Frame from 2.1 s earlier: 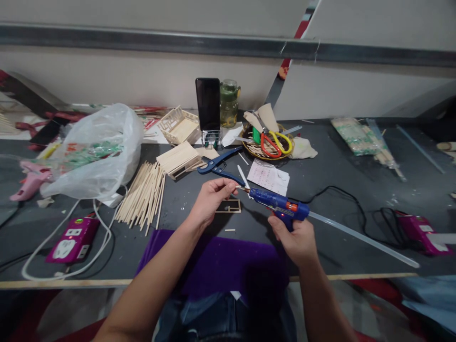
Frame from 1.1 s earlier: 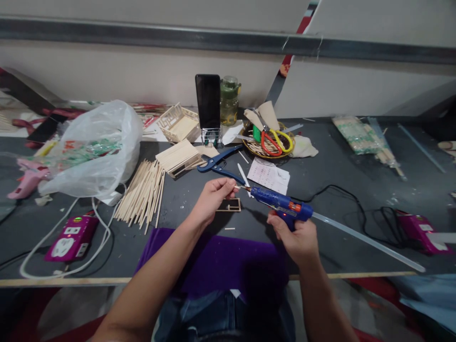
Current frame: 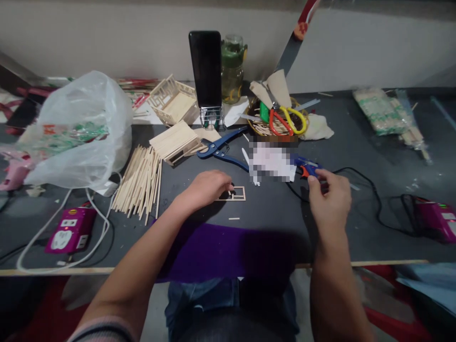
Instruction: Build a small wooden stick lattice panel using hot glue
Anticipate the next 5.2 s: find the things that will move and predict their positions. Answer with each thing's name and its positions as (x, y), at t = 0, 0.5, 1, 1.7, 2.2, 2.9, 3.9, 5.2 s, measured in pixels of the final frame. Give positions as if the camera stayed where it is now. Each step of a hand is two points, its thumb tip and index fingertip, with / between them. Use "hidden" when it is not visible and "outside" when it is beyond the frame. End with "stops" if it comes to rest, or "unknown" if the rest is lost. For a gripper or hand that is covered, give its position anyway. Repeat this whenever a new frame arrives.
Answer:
left hand: (228, 186)/(228, 192) (231, 190)/(227, 193) (222, 185)/(228, 190) (229, 201)/(229, 193) (230, 201)/(228, 196) (229, 202)/(229, 196) (173, 163)/(177, 162) (220, 210)/(229, 202)
right hand: (311, 178)/(313, 171) (295, 179)/(294, 173) (291, 181)/(288, 175) (254, 198)/(247, 196) (253, 198)/(248, 196) (252, 198)/(247, 196) (264, 193)/(260, 196) (238, 204)/(230, 196)

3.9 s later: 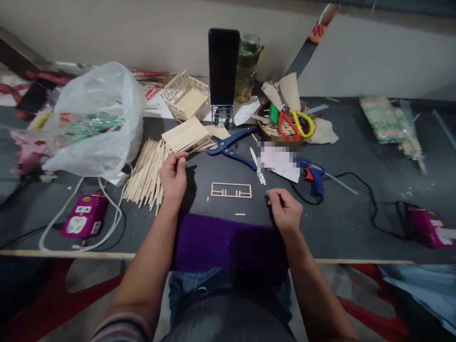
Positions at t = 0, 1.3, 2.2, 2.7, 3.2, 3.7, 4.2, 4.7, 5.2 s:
short thin wooden stick: (240, 215) (240, 215) (240, 215) (240, 215) (240, 215) (240, 215) (240, 215) (238, 214) (230, 194)
left hand: (186, 157)/(189, 156) (227, 204)/(236, 198) (223, 190)/(229, 186) (231, 201)/(234, 196) (221, 208)/(220, 217) (216, 210)/(215, 217) (219, 209)/(224, 207) (218, 211)/(221, 211) (224, 213)/(229, 202)
right hand: (271, 191)/(266, 193) (245, 200)/(237, 192) (271, 185)/(264, 177) (233, 199)/(235, 200) (257, 195)/(260, 209) (255, 196)/(254, 201) (254, 194)/(253, 200) (244, 213)/(241, 217) (235, 193)/(234, 199)

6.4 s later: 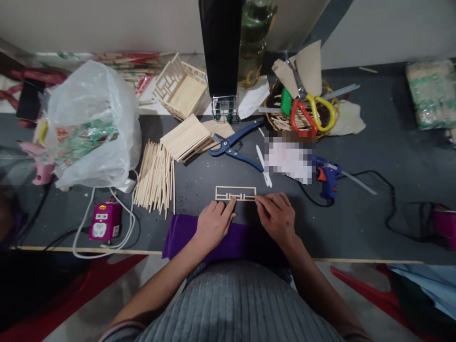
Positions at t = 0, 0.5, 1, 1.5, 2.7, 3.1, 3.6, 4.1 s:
blue hot glue gun: (328, 172) (328, 172) (328, 172) (327, 170) hidden (295, 201) (288, 205) (285, 204)
left hand: (235, 214)/(234, 198) (234, 213)/(235, 202) (232, 221)/(224, 231) (209, 210)/(212, 208) (252, 166)/(257, 161) (236, 194)/(233, 195) stops
right hand: (259, 201)/(253, 197) (284, 196)/(280, 197) (339, 185)/(337, 182) (322, 177)/(325, 177) unknown

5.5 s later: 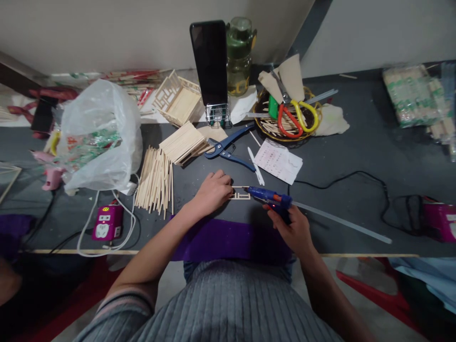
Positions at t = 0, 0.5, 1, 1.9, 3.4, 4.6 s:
blue hot glue gun: (273, 199) (270, 201) (262, 204) (261, 203) (261, 202) (266, 202)
right hand: (269, 211)/(269, 200) (268, 212)/(268, 203) (261, 214)/(260, 206) (260, 213)/(261, 206) (261, 213)/(262, 206) (264, 212)/(264, 205)

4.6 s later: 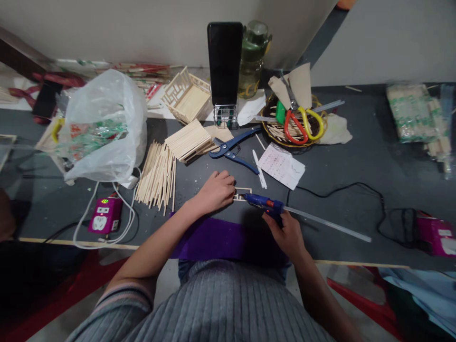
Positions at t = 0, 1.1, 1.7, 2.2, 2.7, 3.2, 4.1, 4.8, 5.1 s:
blue hot glue gun: (267, 205) (268, 205) (254, 206) (250, 205) (250, 204) (251, 204) (250, 206) (254, 203) (251, 202)
left hand: (234, 196)/(229, 196) (232, 193)/(228, 195) (222, 202)/(219, 183) (223, 200)/(220, 186) stops
right hand: (265, 214)/(265, 207) (266, 215)/(267, 208) (254, 216)/(254, 208) (251, 215)/(253, 210) (252, 215)/(254, 212) (252, 216)/(254, 213) (251, 218)/(252, 210) (255, 215)/(253, 209) (253, 213)/(251, 205)

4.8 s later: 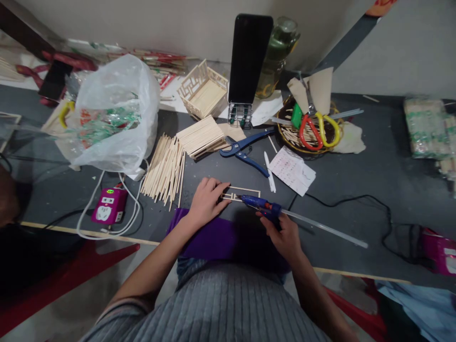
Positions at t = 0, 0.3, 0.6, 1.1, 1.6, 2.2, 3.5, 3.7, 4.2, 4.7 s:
blue hot glue gun: (264, 206) (262, 205) (260, 204) (305, 193) (319, 181) stops
right hand: (263, 218)/(261, 211) (262, 216)/(260, 207) (261, 215)/(259, 206) (298, 202)/(297, 208) (316, 189)/(318, 187) (242, 195)/(242, 199) stops

